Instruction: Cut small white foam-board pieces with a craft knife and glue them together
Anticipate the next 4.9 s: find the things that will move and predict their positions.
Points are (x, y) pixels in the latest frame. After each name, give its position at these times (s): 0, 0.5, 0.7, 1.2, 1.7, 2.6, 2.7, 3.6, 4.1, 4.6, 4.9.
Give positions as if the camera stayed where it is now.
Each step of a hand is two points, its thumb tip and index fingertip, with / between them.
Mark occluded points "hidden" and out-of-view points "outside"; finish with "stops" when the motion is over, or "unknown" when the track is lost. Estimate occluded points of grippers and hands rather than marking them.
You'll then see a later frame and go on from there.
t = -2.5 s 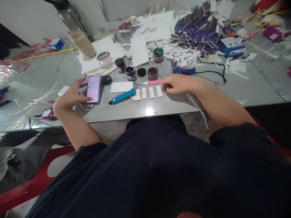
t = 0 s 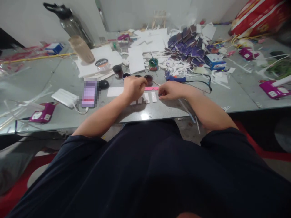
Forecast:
left hand: (142, 84)/(146, 85) (140, 77)/(146, 80) (142, 86)/(146, 87) (152, 103)/(156, 88) (153, 103)/(156, 88) (142, 101)/(148, 89) (140, 93)/(146, 85) (153, 103)/(155, 90) (153, 102)/(155, 93) (153, 102)/(153, 98) (153, 103)/(152, 99)

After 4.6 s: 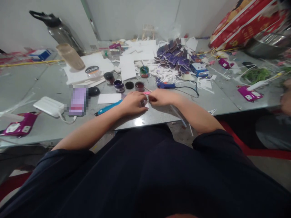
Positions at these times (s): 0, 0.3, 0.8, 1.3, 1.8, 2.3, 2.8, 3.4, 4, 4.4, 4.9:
left hand: (146, 108)/(146, 104) (146, 109)/(145, 105) (145, 108)/(146, 103) (145, 108)/(145, 104) (146, 108)/(147, 101) (146, 107)/(146, 104) (146, 107)/(146, 103) (146, 107)/(146, 103) (147, 105)/(147, 100) (145, 104)/(147, 101) (142, 102)/(143, 100)

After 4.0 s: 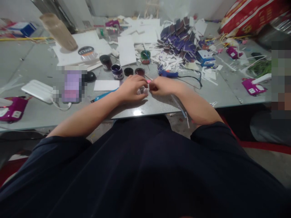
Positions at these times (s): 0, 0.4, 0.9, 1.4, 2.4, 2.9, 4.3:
left hand: (146, 94)/(147, 90) (145, 93)/(146, 90) (141, 91)/(142, 90) (141, 90)/(142, 89) (140, 86)/(142, 87) (140, 86)/(142, 87) (142, 89)/(143, 89)

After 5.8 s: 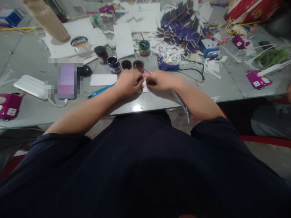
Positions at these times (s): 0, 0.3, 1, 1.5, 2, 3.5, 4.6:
left hand: (140, 80)/(141, 83) (140, 79)/(140, 81) (140, 82)/(143, 83) (140, 83)/(142, 83) (141, 82)/(144, 83) (144, 91)/(146, 79) (138, 93)/(143, 78)

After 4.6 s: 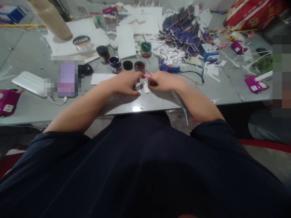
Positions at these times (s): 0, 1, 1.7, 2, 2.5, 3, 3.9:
left hand: (139, 94)/(144, 79) (136, 96)/(143, 78) (137, 94)/(143, 78) (137, 94)/(143, 79) (145, 95)/(150, 78) (144, 93)/(147, 83) (145, 93)/(144, 88)

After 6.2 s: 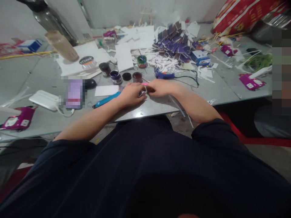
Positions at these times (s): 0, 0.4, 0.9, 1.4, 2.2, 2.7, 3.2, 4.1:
left hand: (144, 97)/(145, 93) (143, 96)/(144, 92) (139, 92)/(142, 91) (139, 92)/(141, 91) (141, 93)/(142, 92) stops

